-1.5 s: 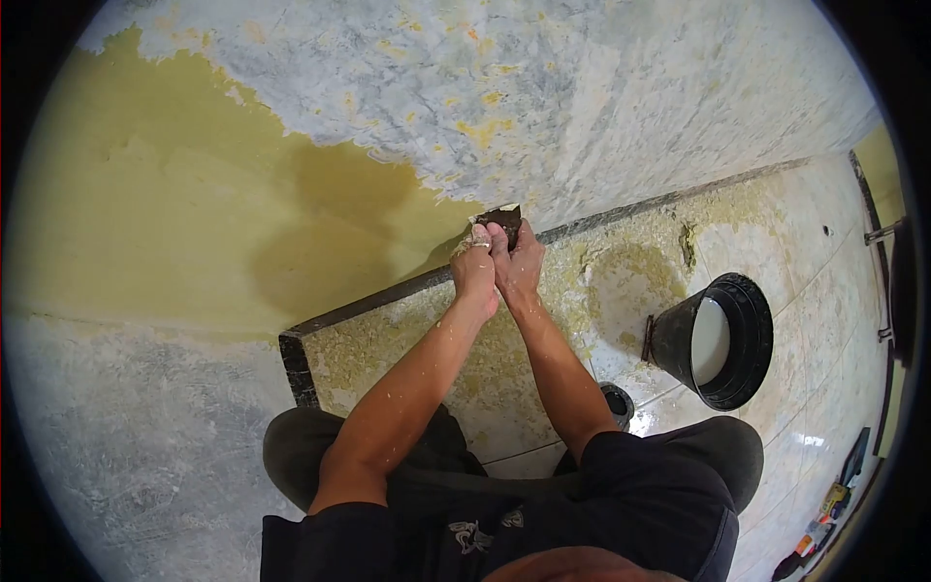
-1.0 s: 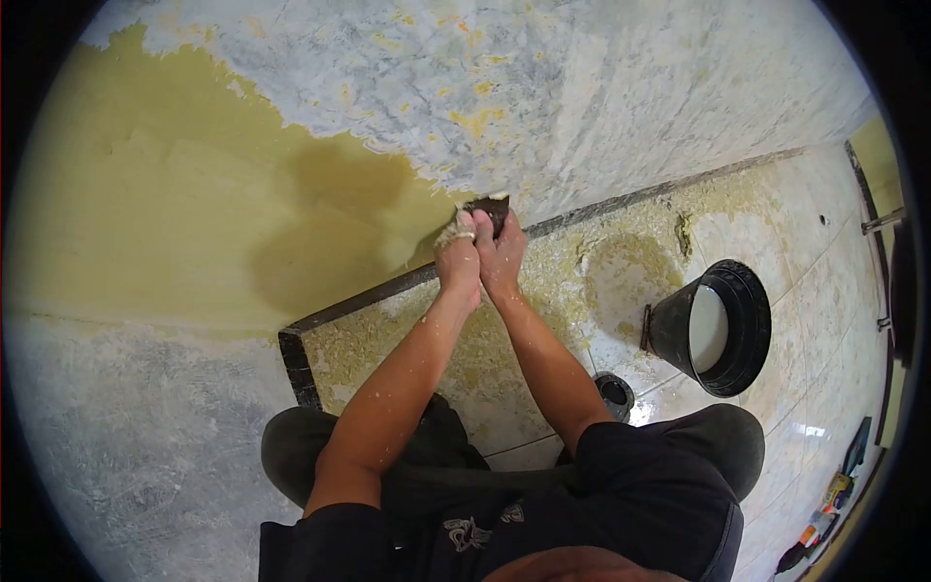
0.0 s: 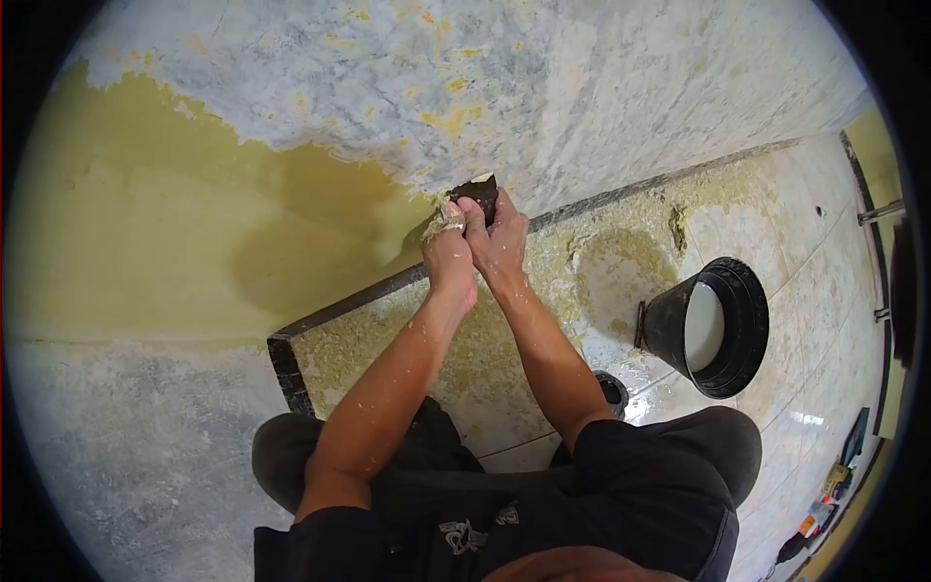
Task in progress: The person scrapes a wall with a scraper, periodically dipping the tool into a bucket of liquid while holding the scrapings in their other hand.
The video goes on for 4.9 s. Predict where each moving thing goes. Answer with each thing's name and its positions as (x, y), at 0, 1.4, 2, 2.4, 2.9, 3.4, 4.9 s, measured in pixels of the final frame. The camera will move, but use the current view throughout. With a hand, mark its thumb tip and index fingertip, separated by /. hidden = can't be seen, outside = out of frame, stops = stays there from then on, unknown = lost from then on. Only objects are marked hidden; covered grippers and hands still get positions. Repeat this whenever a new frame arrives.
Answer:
metal scraper with orange handle: (476, 201) (469, 203) (473, 190) (491, 211) (479, 197) (489, 213) (472, 223)
right hand: (463, 202)/(479, 207) (455, 204)/(471, 205) (459, 196)/(471, 200) (478, 209)/(486, 211) (463, 199)/(475, 200) (475, 209)/(483, 211) (455, 220)/(466, 222)

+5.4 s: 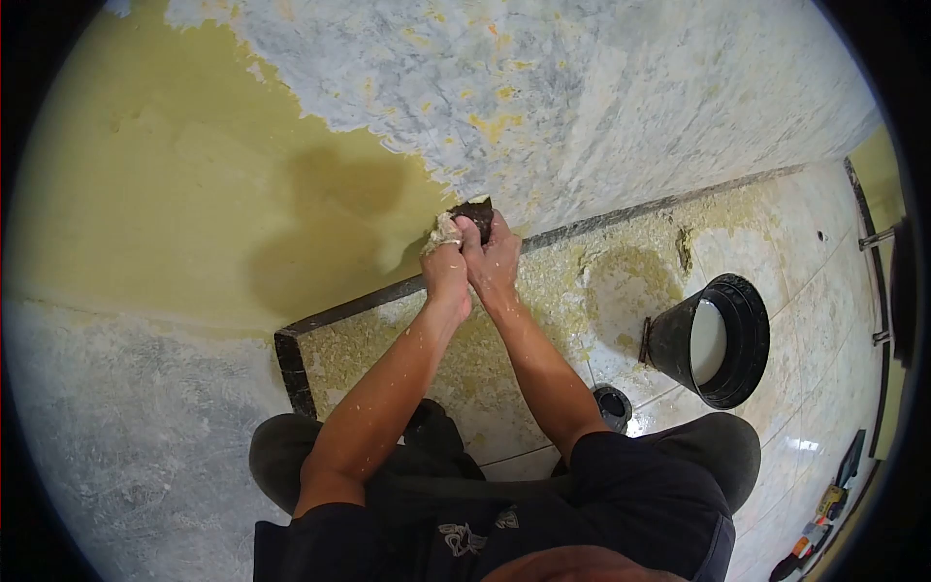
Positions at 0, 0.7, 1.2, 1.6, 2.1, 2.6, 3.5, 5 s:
metal scraper with orange handle: (474, 220) (498, 234) (483, 204) (495, 225) (493, 229) (487, 218) (480, 209) (514, 227)
left hand: (451, 222)/(461, 221) (479, 237)/(482, 238) (458, 210)/(468, 206) (471, 227)/(478, 232) (467, 228)/(475, 230) (468, 227)/(474, 225) (458, 222)/(467, 218) (495, 235)/(498, 230)
right hand: (461, 215)/(474, 220) (485, 234)/(492, 235) (469, 202)/(480, 202) (482, 218)/(489, 222) (479, 223)/(486, 225) (471, 216)/(480, 223) (467, 207)/(479, 214) (503, 225)/(511, 229)

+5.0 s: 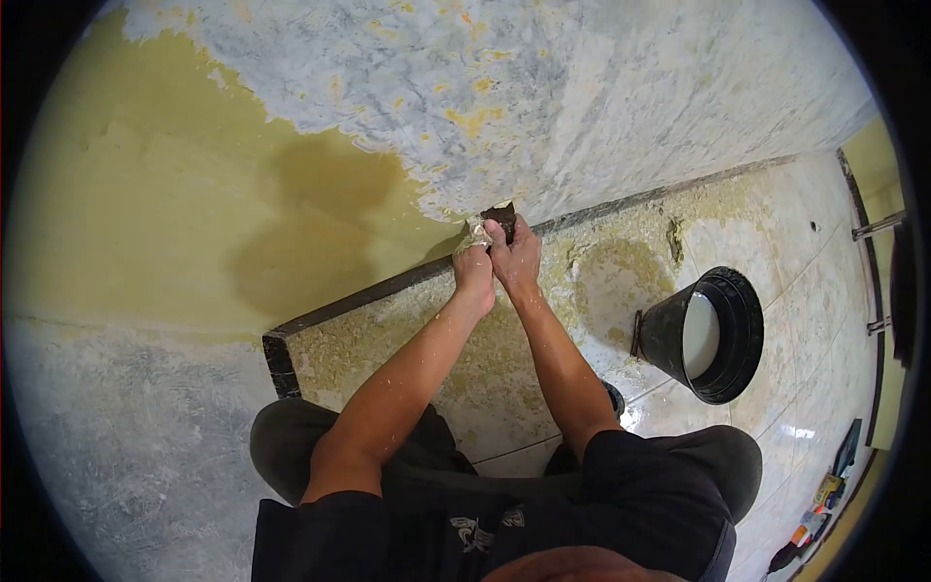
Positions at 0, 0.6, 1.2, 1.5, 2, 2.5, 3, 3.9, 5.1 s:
metal scraper with orange handle: (499, 223) (482, 224) (480, 222) (473, 208) (475, 218) (485, 222) (478, 216) (453, 215) (447, 211)
left hand: (480, 231)/(484, 225) (463, 233)/(469, 229) (457, 233)/(467, 232) (453, 218)/(461, 215) (452, 228)/(460, 225) (461, 227)/(469, 228) (457, 229)/(463, 223) (434, 220)/(441, 223) (436, 221)/(433, 213)
right hand: (487, 221)/(497, 225) (468, 228)/(481, 231) (467, 222)/(480, 230) (458, 206)/(472, 209) (460, 213)/(471, 217) (473, 221)/(482, 226) (465, 209)/(476, 216) (451, 220)/(450, 215) (452, 217)/(447, 217)

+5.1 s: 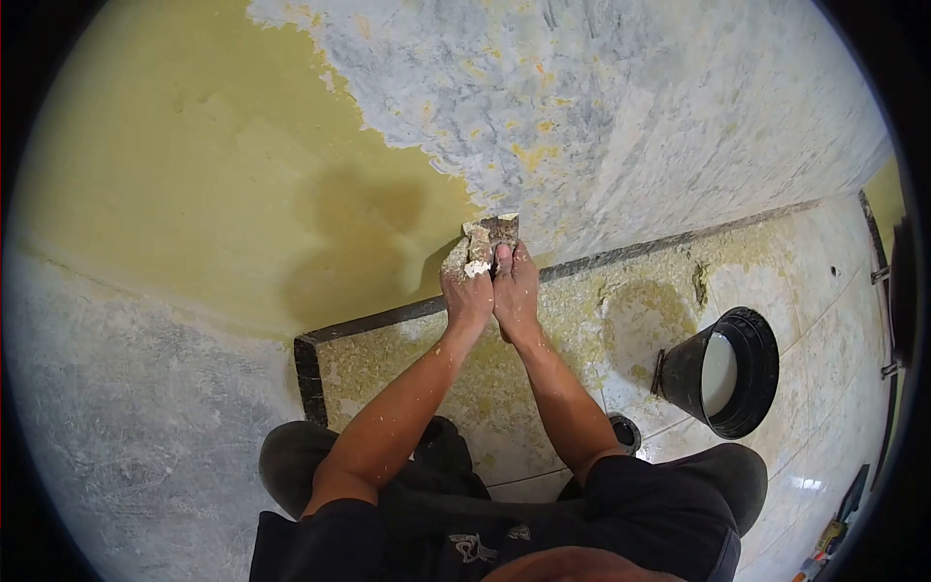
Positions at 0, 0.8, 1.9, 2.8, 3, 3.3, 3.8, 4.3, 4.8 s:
metal scraper with orange handle: (498, 237) (495, 220) (490, 237) (496, 241) (495, 239) (489, 233) (489, 232) (490, 235) (483, 212)
left hand: (487, 245)/(483, 238) (481, 232)/(480, 223) (471, 233)/(473, 238) (469, 243)/(475, 236) (474, 247)/(484, 244) (468, 238)/(477, 234) (464, 233)/(470, 224) (476, 251)/(485, 242) (460, 226)/(467, 218)
right hand: (502, 242)/(496, 243) (499, 226)/(497, 228) (492, 244)/(494, 247) (497, 242)/(497, 243) (498, 245)/(497, 245) (493, 239)/(493, 239) (493, 234)/(493, 233) (495, 245)/(493, 246) (487, 219)/(487, 219)

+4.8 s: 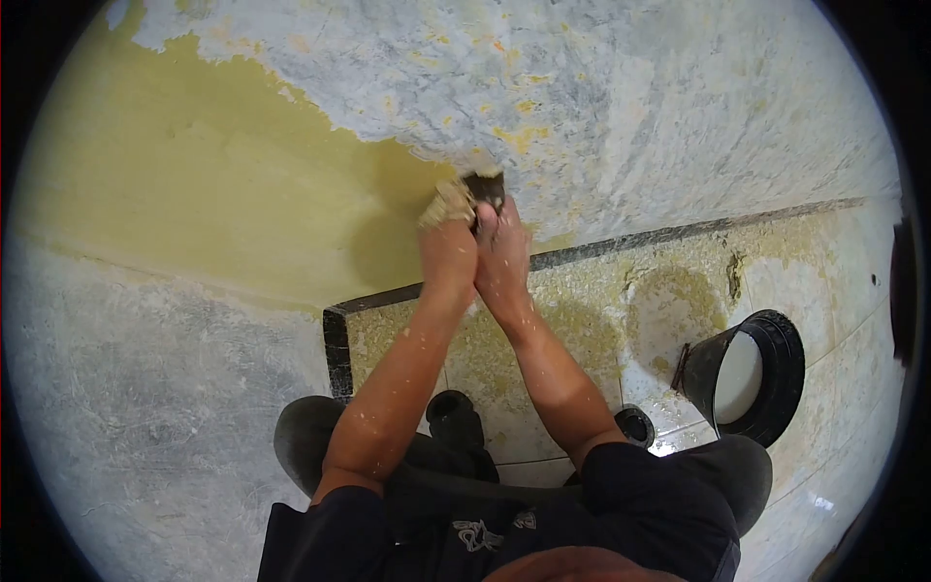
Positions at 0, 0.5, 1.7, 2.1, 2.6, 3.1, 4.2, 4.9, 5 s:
metal scraper with orange handle: (483, 195) (495, 217) (463, 190) (491, 213) (488, 214) (467, 187) (490, 211) (490, 204) (481, 190)
left hand: (460, 208)/(470, 200) (468, 224)/(476, 220) (438, 202)/(450, 196) (460, 214)/(469, 219) (465, 223)/(474, 218) (443, 200)/(453, 191) (466, 218)/(479, 214) (464, 211)/(476, 211) (459, 204)/(471, 207)
right hand: (483, 203)/(486, 202) (495, 221)/(499, 216) (456, 204)/(467, 192) (481, 222)/(492, 209) (478, 226)/(489, 215) (460, 206)/(475, 187) (481, 221)/(491, 205) (482, 211)/(487, 194) (478, 203)/(481, 187)

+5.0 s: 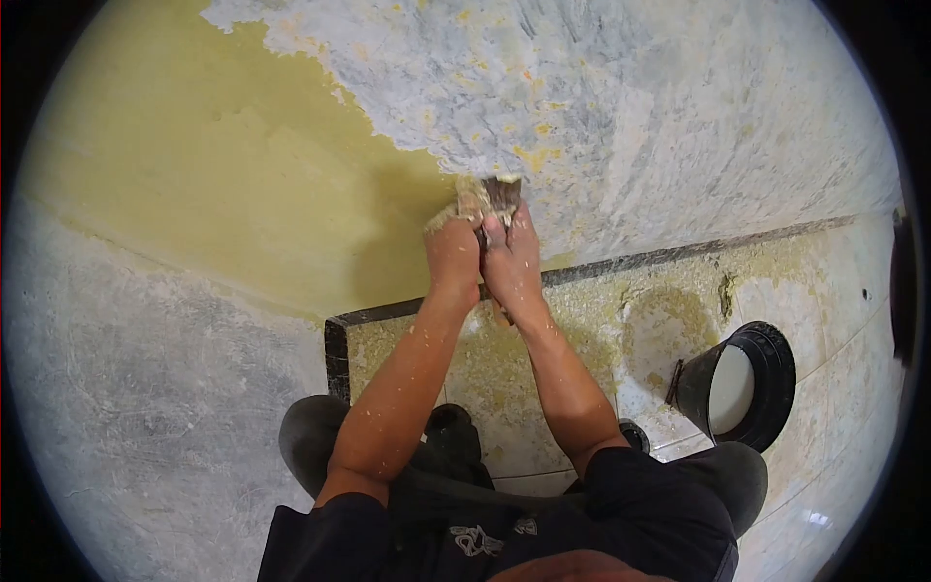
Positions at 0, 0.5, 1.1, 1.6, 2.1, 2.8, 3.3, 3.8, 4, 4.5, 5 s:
metal scraper with orange handle: (496, 204) (487, 195) (493, 216) (491, 208) (486, 191) (511, 236) (522, 212) (523, 221) (524, 238) (499, 258) (659, 306)
left hand: (475, 216)/(486, 220) (468, 216)/(482, 215) (476, 229)/(490, 231) (461, 214)/(464, 205) (464, 209)/(466, 203) (491, 237)/(488, 228) (504, 226)/(510, 219) (507, 231)/(520, 224) (494, 231)/(510, 222) (487, 245)/(496, 248) (567, 312)/(570, 314)
right hand: (494, 215)/(496, 201) (491, 217)/(496, 201) (491, 229)/(495, 218) (487, 219)/(496, 207) (479, 206)/(489, 193) (503, 243)/(513, 229) (515, 228)/(526, 213) (522, 238)/(533, 215) (515, 268)/(521, 228) (503, 301)/(510, 258) (672, 326)/(686, 319)

